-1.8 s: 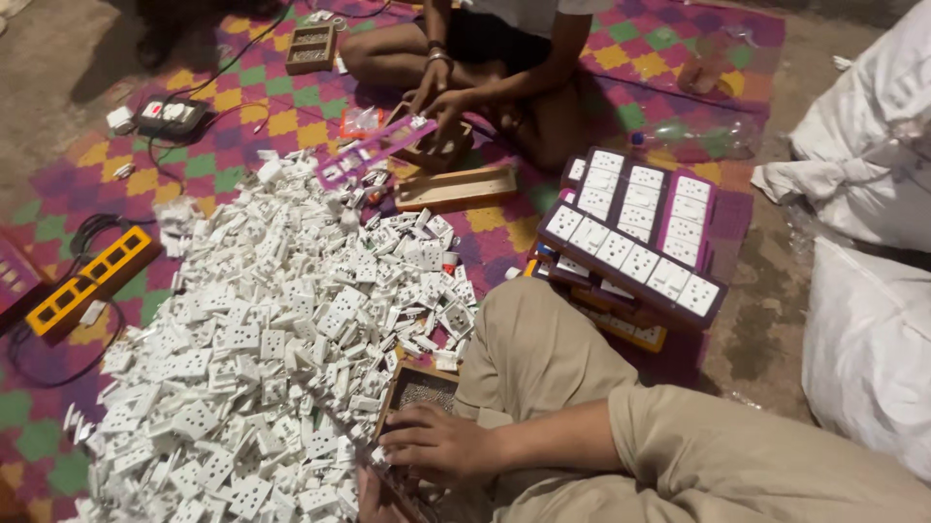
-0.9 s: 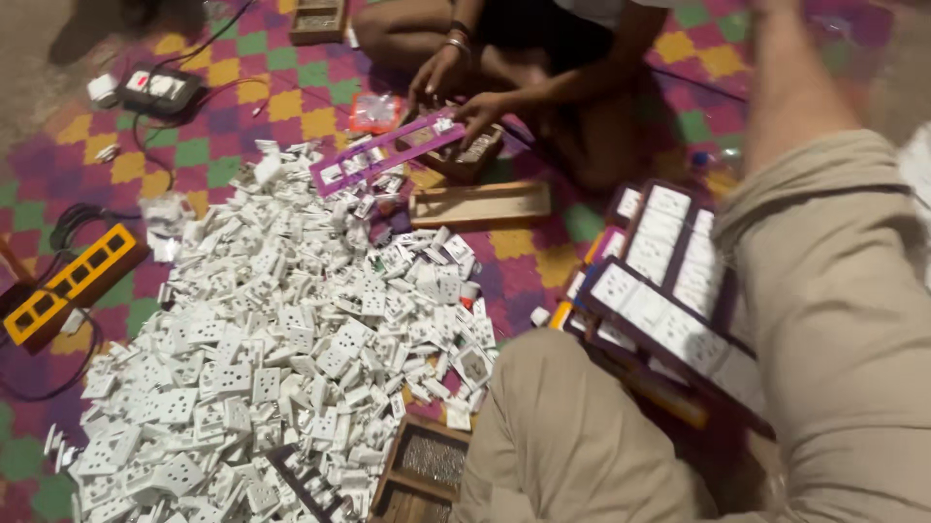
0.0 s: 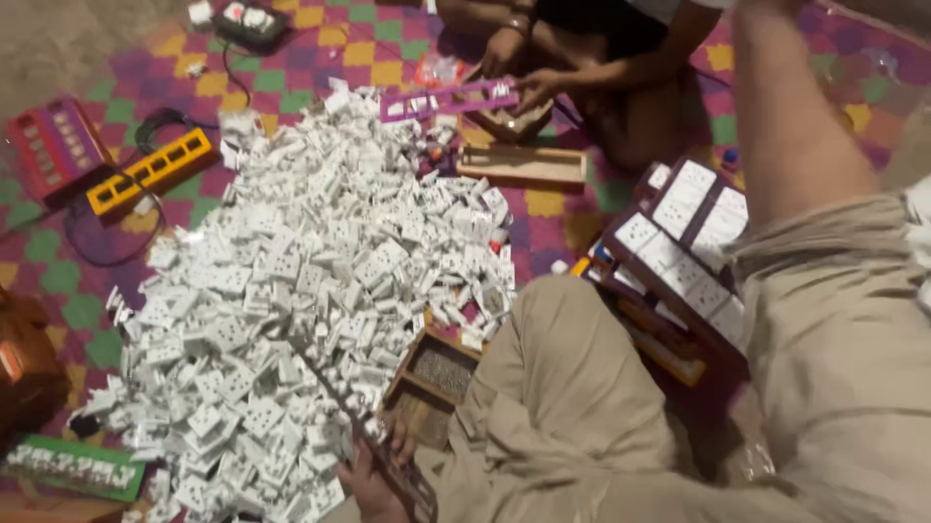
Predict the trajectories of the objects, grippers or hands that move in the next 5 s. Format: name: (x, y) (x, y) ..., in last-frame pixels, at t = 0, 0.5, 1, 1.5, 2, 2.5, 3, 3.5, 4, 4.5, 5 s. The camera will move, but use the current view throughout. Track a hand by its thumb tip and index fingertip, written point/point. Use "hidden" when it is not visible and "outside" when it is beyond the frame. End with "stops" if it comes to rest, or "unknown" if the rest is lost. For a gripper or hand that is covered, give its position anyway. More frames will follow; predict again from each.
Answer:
dark purple switchboard faceplate with white sockets: (364, 429) (382, 421) (385, 410) (394, 382) (399, 382) (358, 387) (413, 375) (401, 364) (407, 364) (418, 397) (407, 412)
left hand: (362, 435)/(372, 409) (377, 425)/(382, 398) (385, 418)/(388, 391) (396, 398)/(392, 369) (402, 399)/(397, 366) (380, 400)/(346, 395) (435, 410)/(366, 377) (376, 356)/(379, 346) (379, 352)/(408, 358) (385, 380)/(415, 381) (377, 398)/(406, 396)

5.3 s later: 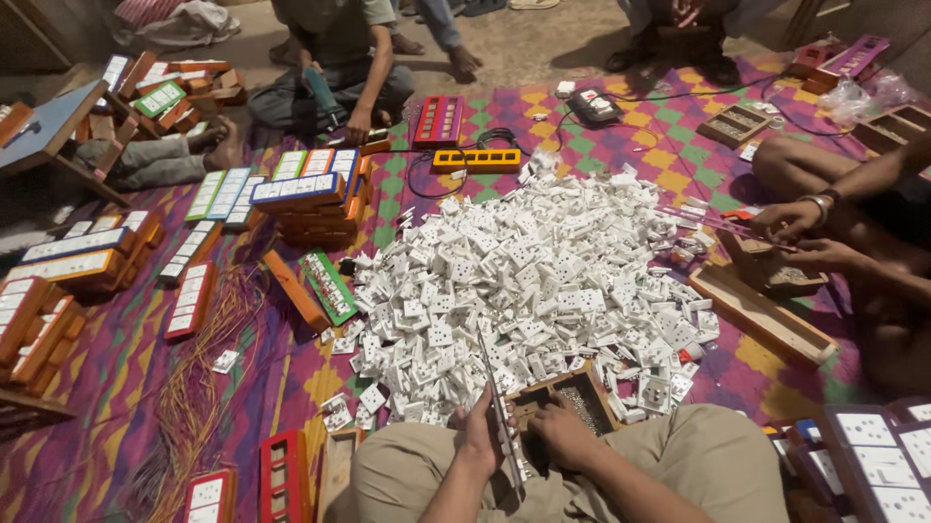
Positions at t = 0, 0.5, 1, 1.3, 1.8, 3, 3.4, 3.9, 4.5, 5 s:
dark purple switchboard faceplate with white sockets: (499, 410) (470, 315) (413, 133) (387, 160) (482, 312) (469, 357) (477, 359) (483, 375) (499, 379) (496, 388)
left hand: (486, 380)/(503, 396) (448, 293)/(461, 287) (433, 95)/(359, 71) (422, 97)/(338, 70) (475, 286)/(495, 302) (466, 357)/(448, 351) (470, 357)/(459, 351) (471, 356)/(496, 345) (487, 358)/(510, 353) (486, 362)/(508, 360)
right hand: (543, 438)/(533, 430) (545, 437)/(530, 428) (560, 462)/(565, 452) (558, 460)/(561, 450) (566, 433)/(562, 424) (549, 429)/(550, 427) (550, 423)/(548, 421) (580, 407)/(577, 400) (580, 410)/(580, 414) (579, 406)/(573, 404)

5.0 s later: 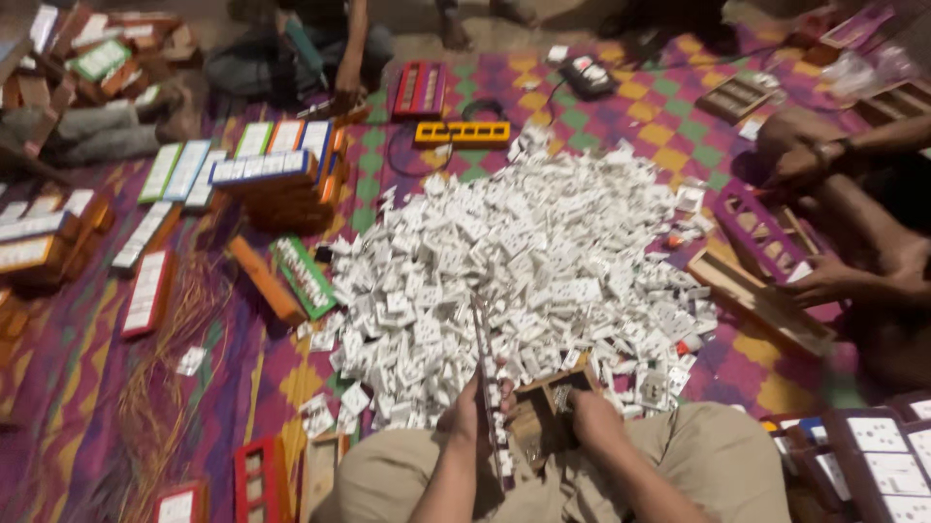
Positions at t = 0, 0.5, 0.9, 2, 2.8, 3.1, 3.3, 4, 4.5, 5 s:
dark purple switchboard faceplate with white sockets: (490, 392) (489, 394) (491, 394) (505, 392) (512, 402) stops
left hand: (479, 364)/(502, 361) (479, 368)/(503, 366) (481, 370)/(503, 366) (493, 372)/(517, 368) (503, 379)/(518, 372) (505, 379)/(523, 378) (507, 380)/(524, 382) (513, 389)/(529, 385) (503, 381)/(525, 383) (509, 379)/(532, 380)
right hand: (576, 406)/(569, 403) (563, 426)/(555, 419) (560, 429)/(557, 421) (528, 378)/(533, 368) (520, 391)/(524, 385) (524, 393)/(527, 387) (524, 393)/(527, 386) (533, 394)/(537, 387) (539, 406)/(547, 397) (540, 397)/(542, 379)

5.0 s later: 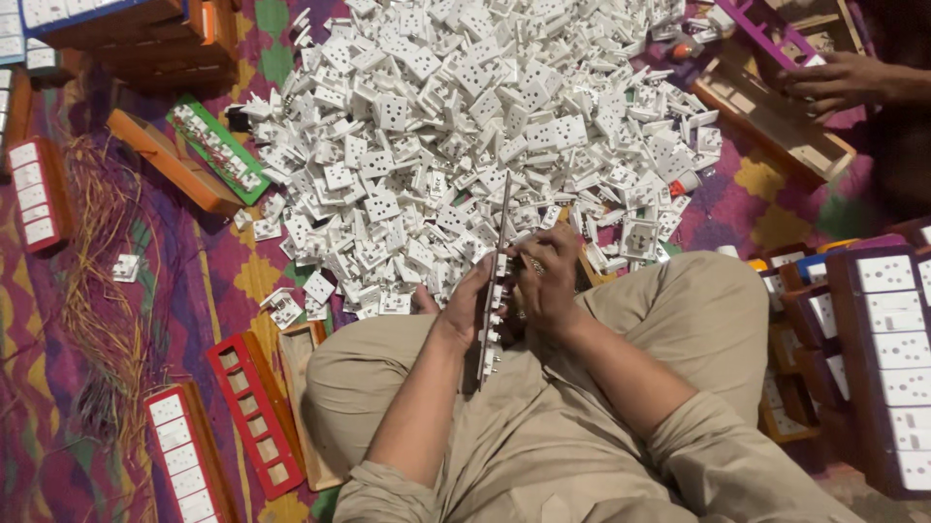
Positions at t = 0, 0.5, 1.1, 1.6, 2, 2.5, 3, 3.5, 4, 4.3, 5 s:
dark purple switchboard faceplate with white sockets: (495, 283) (505, 303) (511, 306) (494, 292) (492, 296) (491, 277) (489, 309) (490, 321) (508, 281) (517, 241) (485, 272)
left hand: (485, 257)/(511, 254) (503, 245)/(526, 243) (511, 250)/(530, 249) (485, 264)/(511, 260) (488, 261)/(515, 261) (486, 255)/(511, 266) (471, 261)/(499, 271) (484, 282)/(508, 288) (515, 261)/(504, 238) (539, 251)/(511, 201) (474, 291)/(511, 277)
right hand: (519, 276)/(519, 258) (527, 268)/(526, 252) (524, 272)/(531, 260) (513, 283)/(513, 263) (507, 295)/(509, 281) (522, 281)/(528, 259) (539, 230)/(539, 205) (501, 307)/(499, 297) (529, 268)/(531, 256) (572, 228)/(548, 217) (519, 324)/(514, 318)

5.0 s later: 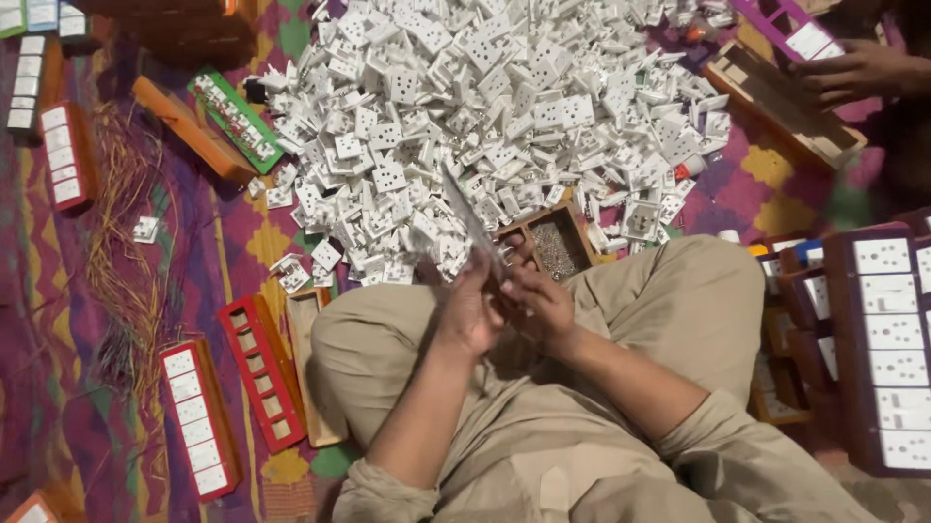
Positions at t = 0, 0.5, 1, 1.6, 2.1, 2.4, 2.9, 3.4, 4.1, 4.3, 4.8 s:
dark purple switchboard faceplate with white sockets: (480, 240) (472, 256) (494, 241) (464, 256) (478, 262) (522, 235) (444, 216) (448, 203) (467, 210) stops
small white switch module: hidden hidden hidden hidden hidden hidden hidden (585, 177) (518, 196) (513, 191) (501, 196)
left hand: (467, 256)/(505, 246) (461, 262)/(488, 235) (482, 259)/(460, 237) (448, 226)/(474, 263) (471, 231)/(482, 225) (531, 256)/(500, 195) (460, 244)/(438, 181) (467, 227)/(450, 162) (480, 241)/(471, 171) (490, 242)/(479, 172) (487, 244)/(480, 174)
right hand: (511, 291)/(507, 285) (495, 304)/(485, 290) (516, 236)/(511, 238) (560, 244)/(559, 239) (540, 230)/(540, 230) (564, 211)/(550, 205) (632, 187)/(629, 175) (580, 190)/(582, 182) (526, 214)/(528, 214) (520, 213)/(521, 208) (503, 220)/(503, 206)

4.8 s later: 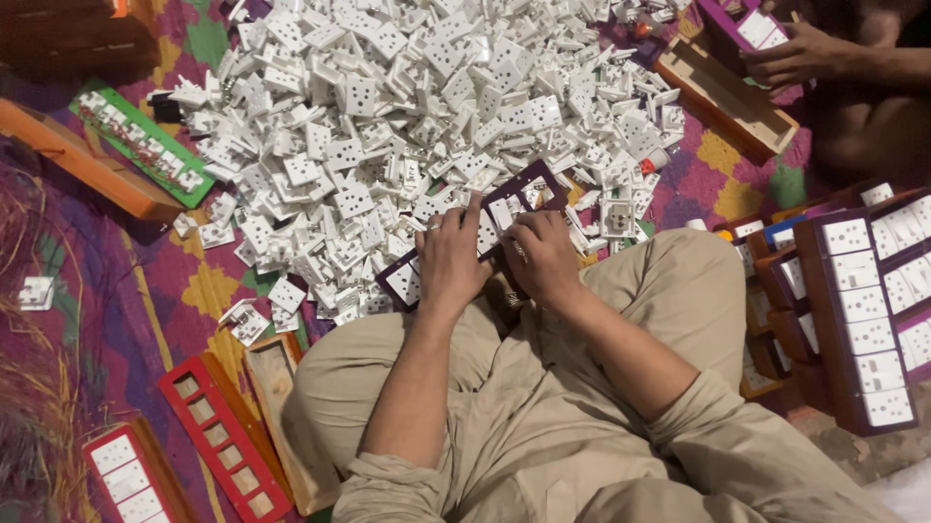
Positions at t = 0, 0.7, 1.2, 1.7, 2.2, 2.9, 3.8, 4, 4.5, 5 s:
dark purple switchboard faceplate with white sockets: (471, 235) (448, 232) (442, 234) (452, 241) (465, 256) (483, 284) (472, 293) (450, 277) (450, 239) (457, 242)
small white switch module: (502, 215) (474, 211) (470, 213) (484, 222) (505, 248) (524, 277) (523, 302) (501, 289) (503, 271) (505, 256)
small white switch module: hidden hidden (573, 185) (530, 213) (520, 246) hidden (543, 306) (518, 294) (518, 275) (518, 258)
left hand: (489, 266)/(474, 193) (471, 260)/(445, 191) (466, 261)/(439, 191) (475, 271)/(456, 199) (476, 283)/(489, 215) (491, 310)/(502, 246) (383, 300)/(420, 251) (385, 281)/(435, 235) (393, 245)/(435, 197) (388, 249)/(439, 201)
right hand: (506, 239)/(508, 225) (550, 186)/(556, 184) (556, 192)/(565, 176) (534, 227)/(540, 207) (533, 243)/(514, 235) (524, 302)/(521, 247) (543, 342)/(561, 269) (520, 324)/(526, 264) (501, 261)/(508, 234) (509, 290)/(506, 225)

